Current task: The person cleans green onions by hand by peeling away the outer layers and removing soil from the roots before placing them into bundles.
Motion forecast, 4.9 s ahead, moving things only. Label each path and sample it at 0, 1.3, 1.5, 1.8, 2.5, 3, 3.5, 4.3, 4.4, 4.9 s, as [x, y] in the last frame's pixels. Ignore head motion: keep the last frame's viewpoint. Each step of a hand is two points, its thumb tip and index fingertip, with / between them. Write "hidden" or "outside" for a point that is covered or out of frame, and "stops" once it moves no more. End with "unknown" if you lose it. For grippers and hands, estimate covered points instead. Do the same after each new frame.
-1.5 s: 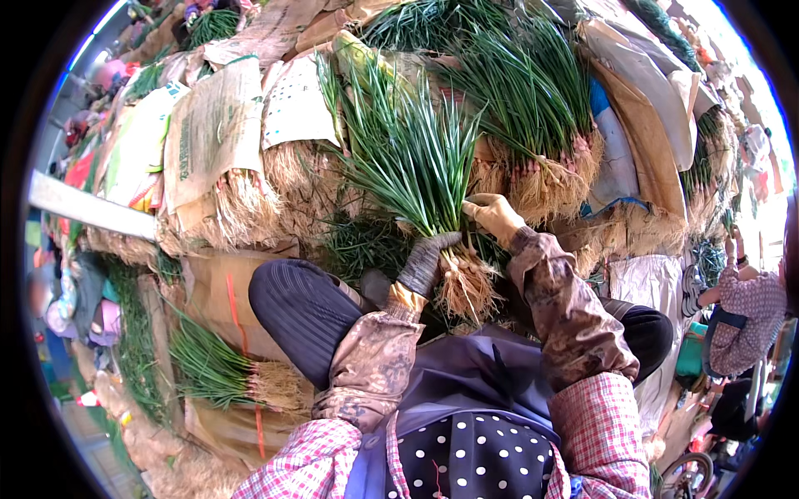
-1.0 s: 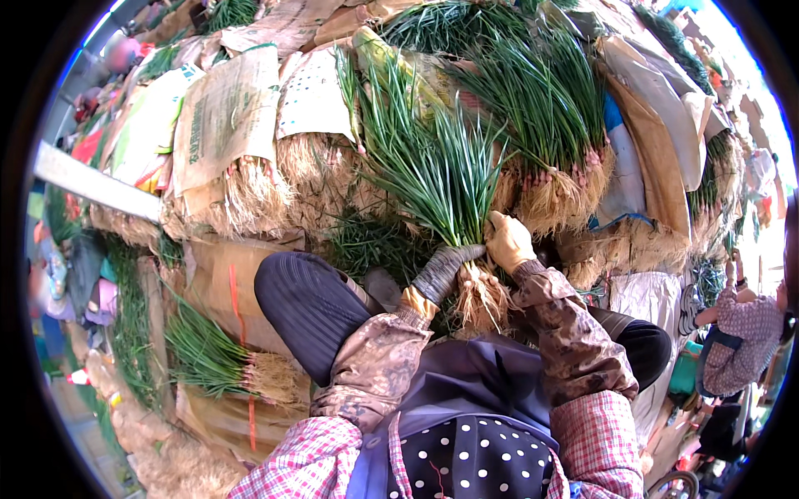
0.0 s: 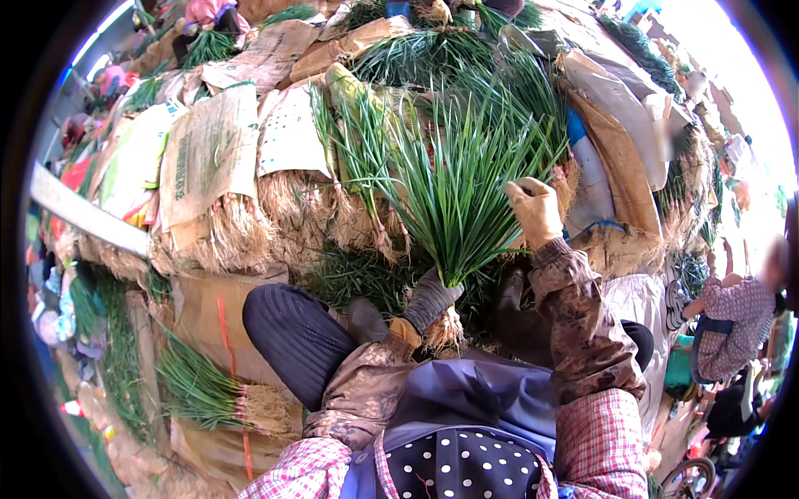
bunch of green onions: [456, 231] [471, 215] [411, 224] [384, 228] [313, 158] [282, 181] [273, 181] [309, 172] stops
left hand: [462, 287]/[457, 272] [442, 277]/[440, 255] [427, 274]/[428, 248] [417, 259]/[416, 248] [248, 150]/[255, 147] [226, 165]/[230, 163] [254, 156]/[249, 157] [264, 155]/[266, 156] [262, 155]/[264, 156] [255, 160]/[260, 160]
right hand: [506, 185]/[508, 188] [463, 275]/[483, 245] [434, 317]/[449, 269] [418, 328]/[423, 266] [453, 237]/[464, 214] [486, 209]/[482, 220] [371, 187]/[372, 194] [387, 223]/[382, 231] [393, 235]/[391, 242] [400, 253]/[401, 248]

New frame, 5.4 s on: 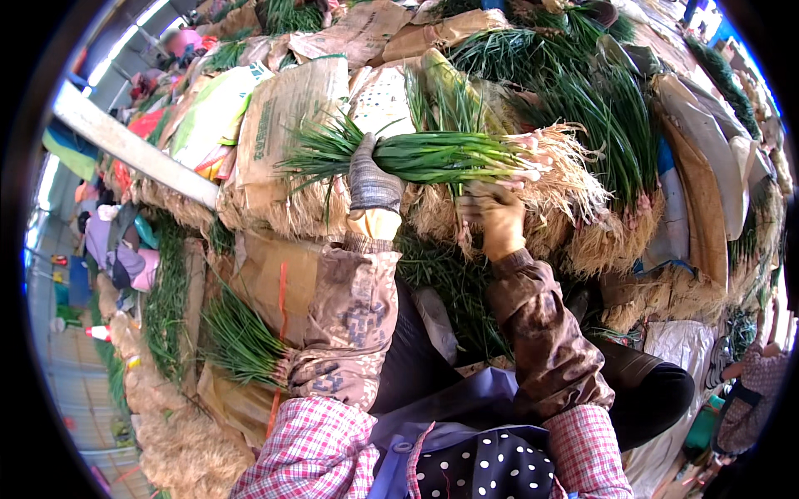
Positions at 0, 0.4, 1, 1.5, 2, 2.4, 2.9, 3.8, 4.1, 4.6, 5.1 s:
bunch of green onions: [431, 155] [428, 158] [437, 149] [417, 180] [358, 219] [369, 212] [359, 221] [492, 204] [501, 194] [465, 232] [183, 331]
left hand: [373, 132]/[381, 132] [373, 131]/[381, 132] [374, 126]/[385, 124] [359, 119]/[370, 98] [320, 139]/[333, 100] [362, 138]/[379, 100] [366, 145]/[381, 102] [459, 139]/[470, 132] [527, 236]/[536, 248] [518, 243]/[530, 230] [293, 260]/[290, 231]
right hand: [487, 183]/[481, 186] [510, 188]/[516, 186] [457, 180]/[454, 182] [516, 216]/[503, 196] [575, 230]/[568, 211] [496, 223]/[494, 207] [523, 221]/[524, 209] [485, 238]/[491, 207] [510, 190]/[536, 169] [516, 272]/[528, 226] [468, 303]/[484, 231]

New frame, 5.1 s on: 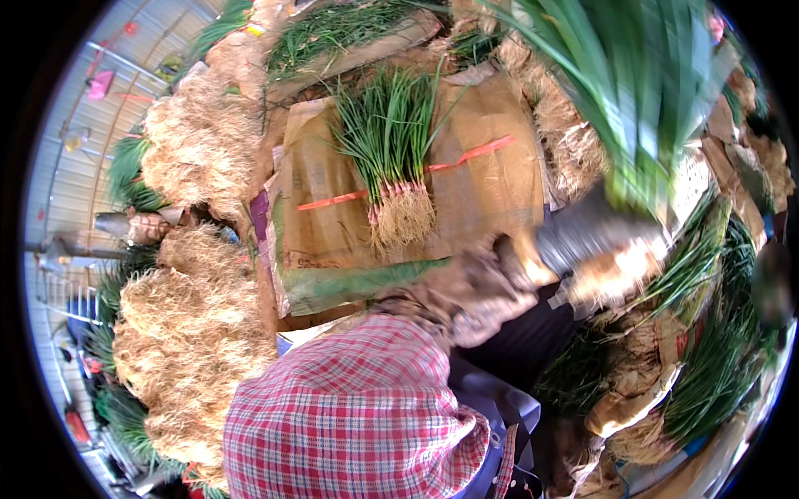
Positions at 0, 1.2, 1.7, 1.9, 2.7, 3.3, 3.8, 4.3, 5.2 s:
bunch of green onions: [639, 168] [403, 158] [444, 185] stops
bunch of green onions: hidden hidden hidden hidden [633, 383] [626, 366] [626, 369] [611, 371] [623, 385]
left hand: [639, 224]/[652, 202] [413, 170]/[411, 158] [687, 350]/[693, 341] [627, 403]/[632, 402] [610, 386]/[606, 384] [618, 376]/[615, 374] [617, 380]/[613, 378] [593, 372]/[591, 365] [585, 384]/[586, 375]
right hand: [629, 387]/[673, 366] [595, 384]/[599, 382] [626, 394]/[639, 397] [652, 414]/[652, 418] [639, 382]/[631, 375] [593, 400]/[596, 405] [617, 392]/[610, 384] [598, 379]/[599, 380] [621, 384]/[626, 385]

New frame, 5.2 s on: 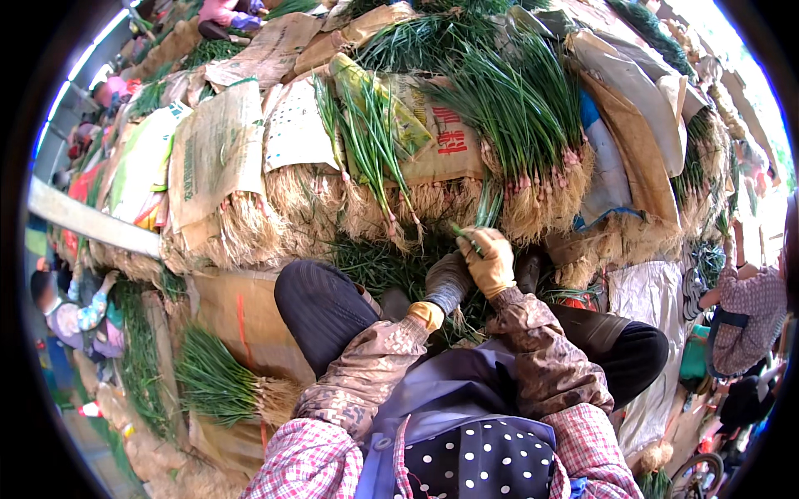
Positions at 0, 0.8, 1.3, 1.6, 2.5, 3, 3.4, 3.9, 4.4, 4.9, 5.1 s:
bunch of green onions: [484, 218] [428, 223] [454, 208] [453, 218] [446, 215] [458, 215] [457, 212] [449, 214] [458, 216] stops
left hand: [469, 268]/[463, 263] [449, 225]/[448, 225] [465, 241]/[457, 239] [469, 236]/[468, 239] [469, 242]/[464, 241] [474, 236]/[470, 251] [472, 237]/[471, 243] [474, 241]/[471, 241] [476, 241]/[471, 249] [471, 252]/[464, 251] [466, 247]/[464, 242]
right hand: [462, 240]/[466, 232] [506, 191]/[510, 188] [467, 220]/[470, 221] [484, 221]/[475, 226] [523, 189]/[531, 190] [482, 220]/[473, 232] [478, 228]/[475, 230] [527, 201]/[529, 197] [489, 226]/[468, 239] [473, 230]/[470, 229] [471, 256]/[485, 252]

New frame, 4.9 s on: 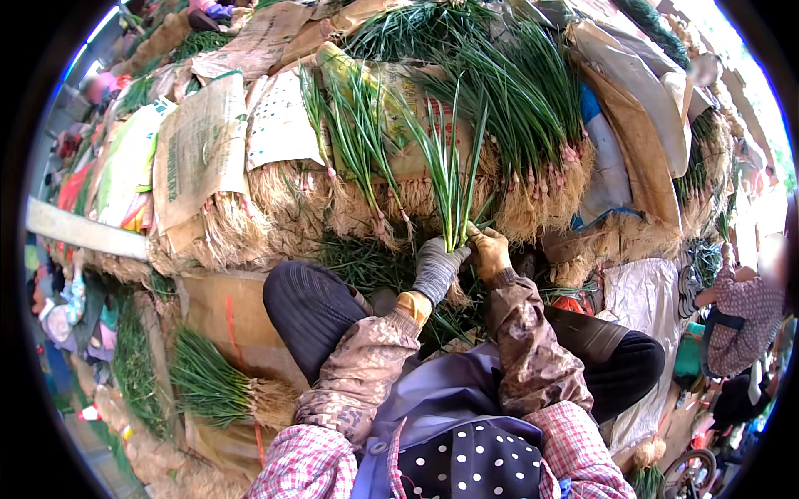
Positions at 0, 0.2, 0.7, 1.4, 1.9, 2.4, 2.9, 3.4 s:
bunch of green onions: [453, 218] [455, 213] [444, 217] [452, 216] [435, 217] [442, 216] [432, 210] [439, 214]
left hand: [466, 251]/[459, 249] [461, 246]/[458, 240] [472, 242]/[467, 246] [467, 248]/[459, 254] [465, 240]/[463, 239] [468, 240]/[460, 248] [466, 230]/[463, 224] [473, 240]/[466, 243]
right hand: [468, 228]/[465, 227] [466, 254]/[480, 250] [507, 168]/[519, 172] [475, 242]/[481, 243] [505, 197]/[513, 197] [469, 224]/[474, 223] [506, 169]/[514, 167] [469, 226]/[471, 229]

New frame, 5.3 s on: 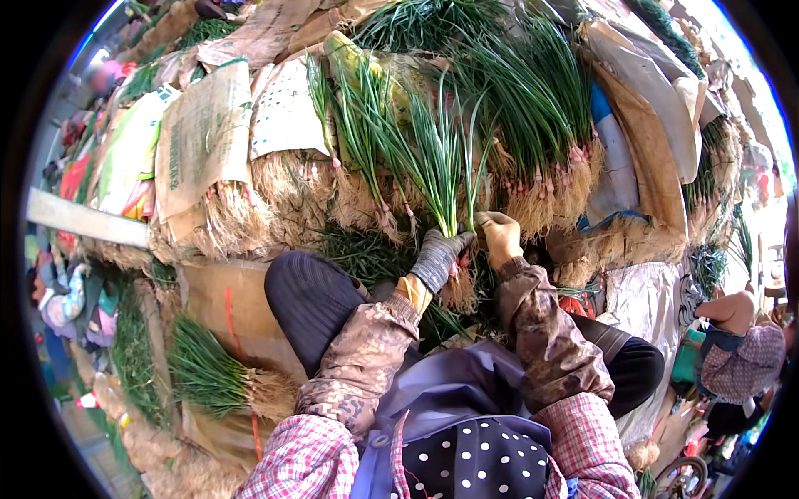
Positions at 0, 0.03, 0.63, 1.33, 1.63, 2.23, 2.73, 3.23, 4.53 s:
bunch of green onions: [444, 206] [443, 206] [438, 208] [435, 200] [445, 211] [450, 212] [447, 208] [417, 198] [436, 205]
left hand: [472, 237]/[466, 242] [473, 235]/[467, 240] [470, 233]/[462, 237] [461, 228]/[461, 221] [473, 239]/[467, 231] [480, 242]/[471, 251] [472, 234]/[467, 242] [447, 225]/[440, 220] [463, 236]/[458, 235]
right hand: [482, 212]/[479, 212] [484, 211]/[480, 212] [482, 222]/[476, 223] [483, 287]/[484, 280] [538, 197]/[544, 187] [478, 241]/[487, 246] [467, 262]/[463, 263] [448, 225]/[451, 230] [499, 172]/[511, 175]

